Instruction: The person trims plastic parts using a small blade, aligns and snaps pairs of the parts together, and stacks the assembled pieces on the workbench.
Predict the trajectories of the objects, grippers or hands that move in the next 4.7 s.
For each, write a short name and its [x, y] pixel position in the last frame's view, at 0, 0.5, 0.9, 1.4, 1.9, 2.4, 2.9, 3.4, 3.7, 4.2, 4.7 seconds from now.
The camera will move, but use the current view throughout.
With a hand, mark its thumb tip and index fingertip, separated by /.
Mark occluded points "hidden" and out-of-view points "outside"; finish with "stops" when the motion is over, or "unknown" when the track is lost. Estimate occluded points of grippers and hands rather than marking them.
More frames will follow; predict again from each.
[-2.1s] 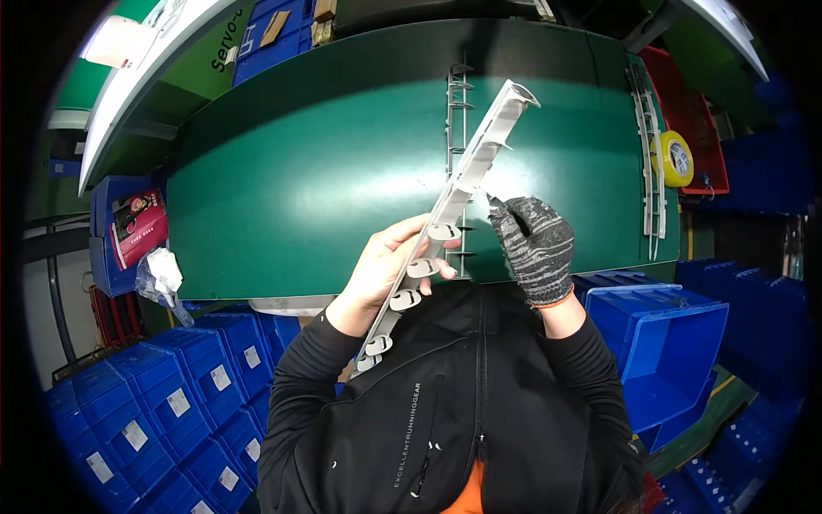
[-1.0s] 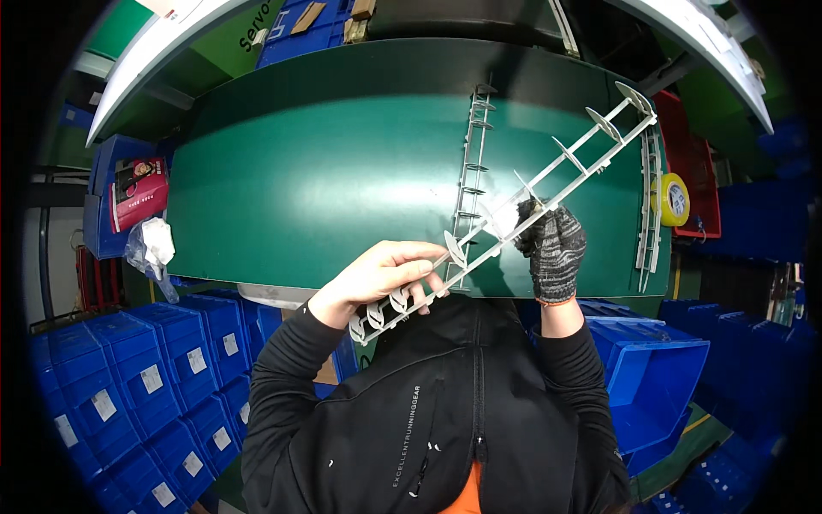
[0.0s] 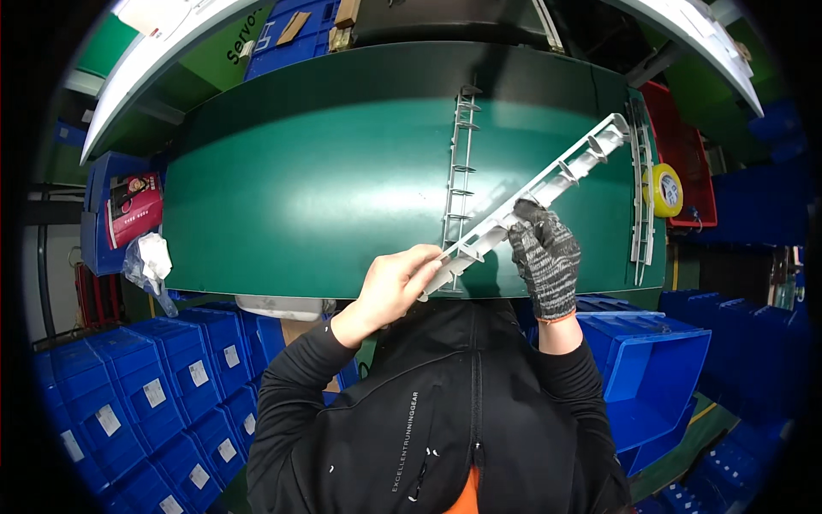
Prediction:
grey plastic finned rail: [501, 224] [503, 232] [473, 218] [473, 213] [477, 200] [503, 190] [472, 167] [493, 193] [501, 184] [443, 171] [413, 174]
small trimming blade: [504, 225] [512, 226] [530, 236] [462, 251] [542, 214] [555, 184] [452, 232] [509, 206] [509, 187] [440, 230] [448, 218]
left hand: [435, 265]/[441, 255] [441, 278]/[445, 264] [446, 280]/[450, 275] [449, 270]/[446, 261] [450, 260]/[443, 248] [418, 253]/[432, 256] [425, 236]/[436, 243] [435, 244]/[443, 256] [444, 254]/[450, 217] [402, 220]/[419, 214] [395, 224]/[400, 215]
right hand: [514, 225]/[518, 210] [516, 228]/[512, 226] [524, 234]/[522, 228] [478, 261]/[476, 255] [513, 226]/[513, 228] [529, 193]/[520, 193] [461, 248]/[456, 244] [502, 220]/[493, 223] [496, 197]/[487, 197] [450, 246]/[452, 242] [450, 223]/[468, 207]

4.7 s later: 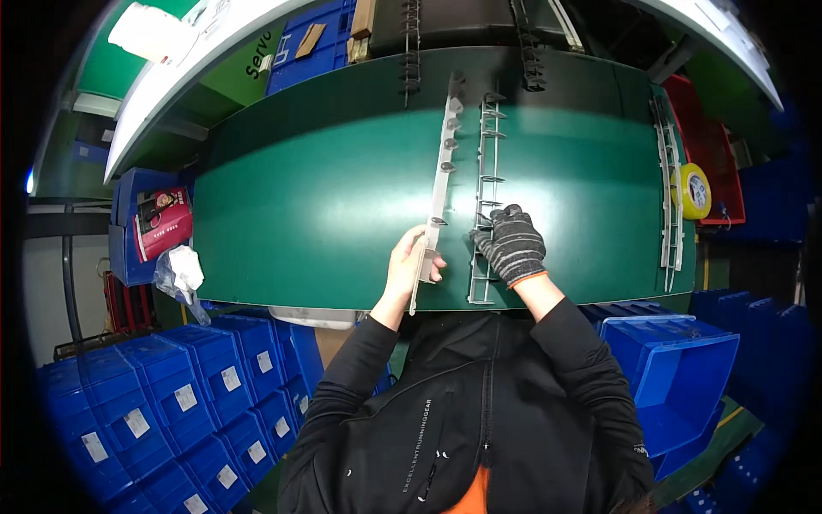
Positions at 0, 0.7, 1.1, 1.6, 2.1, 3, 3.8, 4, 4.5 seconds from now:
grey plastic finned rail: [441, 186] [460, 174] stops
grey plastic finned rail: [488, 190] [441, 228] [360, 253] [299, 263] [421, 298] [419, 301] [430, 240] [382, 317] [324, 489]
small trimming blade: [478, 229] [509, 222] [542, 215] [482, 223] [457, 250] [464, 251] [487, 225] hidden hidden
left hand: [425, 237]/[430, 227] [345, 133]/[354, 123] [208, 146]/[231, 146] [171, 162]/[199, 148] [450, 223]/[452, 229] [454, 229]/[463, 241] [445, 236]/[448, 235] [411, 266]/[410, 262] [291, 513]/[290, 499]
right hand: [480, 234]/[497, 217] [481, 295]/[476, 280] [533, 230]/[514, 231] [483, 247]/[483, 246] [464, 267]/[465, 259] [467, 274]/[465, 259] [461, 247]/[464, 257] [444, 269]/[445, 266] [382, 373]/[385, 368]

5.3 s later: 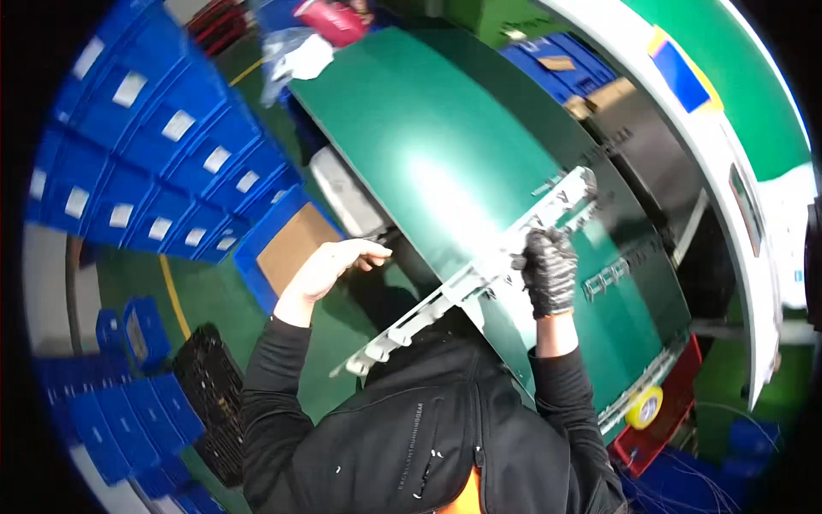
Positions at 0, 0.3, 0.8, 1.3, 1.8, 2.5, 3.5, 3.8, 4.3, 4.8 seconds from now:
grey plastic finned rail: [473, 280] [529, 269] [562, 290] [562, 293] [556, 287] [563, 290] [577, 310] [613, 316] [604, 278] [610, 281]
small trimming blade: hidden hidden [588, 311] [598, 324] [572, 303] [590, 299] [652, 343] [683, 368] [577, 295] [570, 291]
left hand: [361, 251]/[384, 253] [544, 246]/[536, 279] [584, 274]/[573, 290] [586, 278]/[575, 296] [581, 272]/[568, 292] [572, 279]/[558, 282] [541, 273]/[544, 277] [520, 275]/[521, 279] [549, 259]/[536, 275] [558, 275]/[551, 286]
right hand: [537, 237]/[535, 242] [563, 261]/[557, 260] [583, 323]/[584, 323] [590, 335]/[586, 337] [567, 320]/[572, 317] [586, 315]/[582, 314] [639, 334]/[634, 331] [674, 354]/[670, 352] [577, 309]/[573, 305] [570, 306]/[566, 308]

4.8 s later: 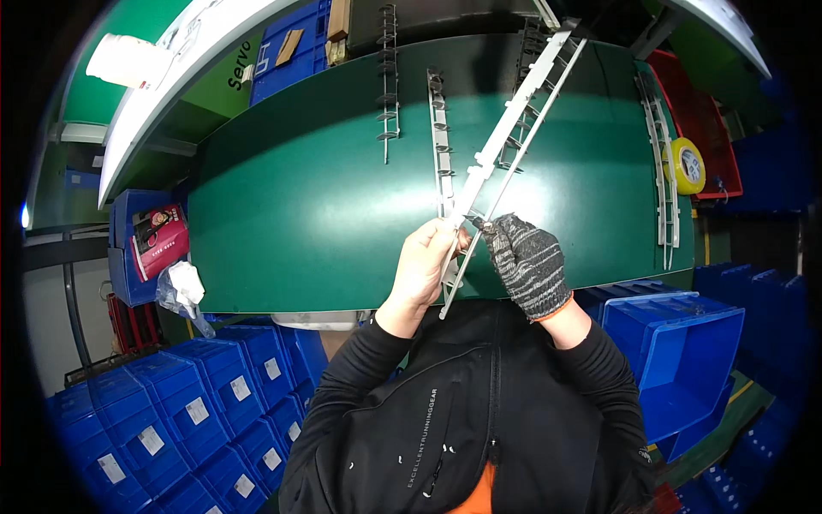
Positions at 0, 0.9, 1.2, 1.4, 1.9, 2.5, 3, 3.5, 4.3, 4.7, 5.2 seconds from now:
grey plastic finned rail: [443, 170] [444, 175] [448, 182] [453, 198] [456, 213] [470, 182] [466, 162] [616, 157] [651, 163] stops
grey plastic finned rail: [498, 161] [487, 174] [497, 176] [484, 200] [485, 215] [479, 181] [471, 162] [620, 159] [657, 163] stops
grey plastic finned rail: [388, 80] [388, 80] [388, 80] [388, 80] [388, 80] [388, 80] [388, 80] [388, 80] [388, 80] [433, 41] [432, 105]
grey plastic finned rail: [527, 84] [527, 84] [527, 84] [527, 84] [527, 84] [527, 84] [527, 84] [527, 84] [527, 84] [476, 51] [477, 103]
small trimming blade: [478, 224] [500, 207] [519, 207] [505, 210] [509, 222] [493, 217] [561, 222] [629, 230] [625, 233] [589, 233] [519, 248]
left hand: [452, 227]/[460, 239] [452, 245]/[437, 218] [444, 232]/[444, 217] [453, 234]/[454, 219] [455, 248]/[458, 233] [480, 249]/[477, 232] [478, 175]/[460, 169] [613, 162]/[593, 159] [563, 123]/[559, 101] [433, 95]/[416, 78] [446, 194]/[433, 175]
right hand: [493, 237]/[495, 236] [495, 218]/[504, 206] [510, 217]/[516, 207] [494, 235]/[493, 227] [498, 248]/[492, 239] [487, 240]/[501, 214] [475, 237]/[484, 209] [621, 243]/[634, 230] [627, 246]/[626, 234] [593, 247]/[591, 236] [527, 261]/[526, 249]

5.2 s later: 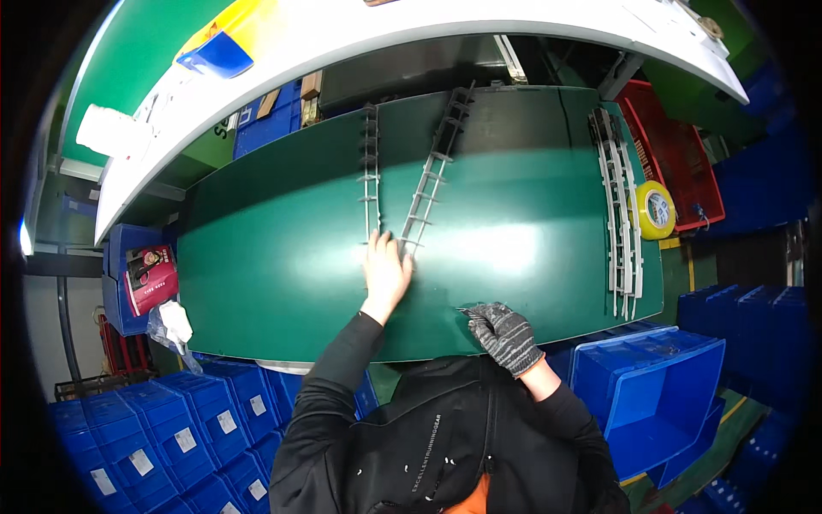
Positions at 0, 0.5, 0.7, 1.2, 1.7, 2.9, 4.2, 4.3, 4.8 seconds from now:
grey plastic finned rail: [371, 193] [409, 272] [404, 261] [363, 298] [392, 339] [381, 337] [402, 335] [406, 340] [445, 305]
grey plastic finned rail: [433, 170] [437, 248] [437, 248] [414, 277] [367, 307] stops
small trimming blade: [469, 312] [469, 322] [458, 313] [425, 284] [468, 268] [416, 327] [474, 280] [484, 276] [539, 256]
left hand: [406, 257]/[394, 240] [413, 285]/[388, 258] [405, 272]/[391, 256] [372, 316]/[369, 291] [356, 353]/[390, 341] [375, 343]/[394, 325] [389, 343]/[409, 325] [392, 349]/[424, 333] [392, 349]/[409, 338]
right hand: [475, 325]/[476, 312] [468, 336]/[467, 337] [440, 295]/[446, 282] [417, 302]/[426, 281] [438, 293]/[440, 298] [427, 337]/[430, 329] [469, 296]/[456, 292] [453, 304]/[436, 294] [530, 256]/[498, 260]

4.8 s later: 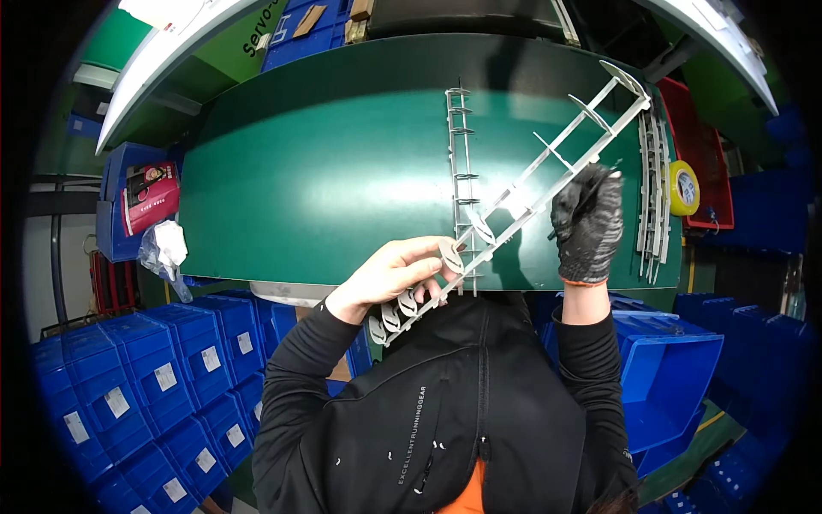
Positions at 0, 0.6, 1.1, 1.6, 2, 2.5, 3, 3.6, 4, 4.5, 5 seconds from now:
grey plastic finned rail: [507, 216] [501, 223] [503, 229] [502, 233] [465, 214] [478, 207] [514, 181] [483, 150] [503, 185] [458, 165] [436, 165]
small trimming blade: [614, 175] [500, 223] [534, 199] [508, 225] [512, 226] [485, 232] [579, 165] [456, 231] [509, 190] [482, 198] [458, 212]
left hand: [440, 260]/[456, 252] [443, 261]/[461, 257] [448, 260]/[467, 252] [446, 262]/[470, 253] [453, 253]/[458, 253] [459, 257]/[453, 249] [433, 237]/[446, 230] [432, 222]/[436, 227] [436, 227]/[439, 247] [411, 206]/[436, 208] [381, 195]/[416, 204]
right hand: [606, 173]/[574, 173] [514, 229]/[506, 221] [543, 216]/[536, 214] [516, 234]/[508, 227] [522, 237]/[513, 239] [489, 246]/[489, 245] [543, 182]/[532, 180] [464, 246]/[458, 265] [495, 208]/[490, 209] [484, 209]/[479, 206] [466, 216]/[468, 214]

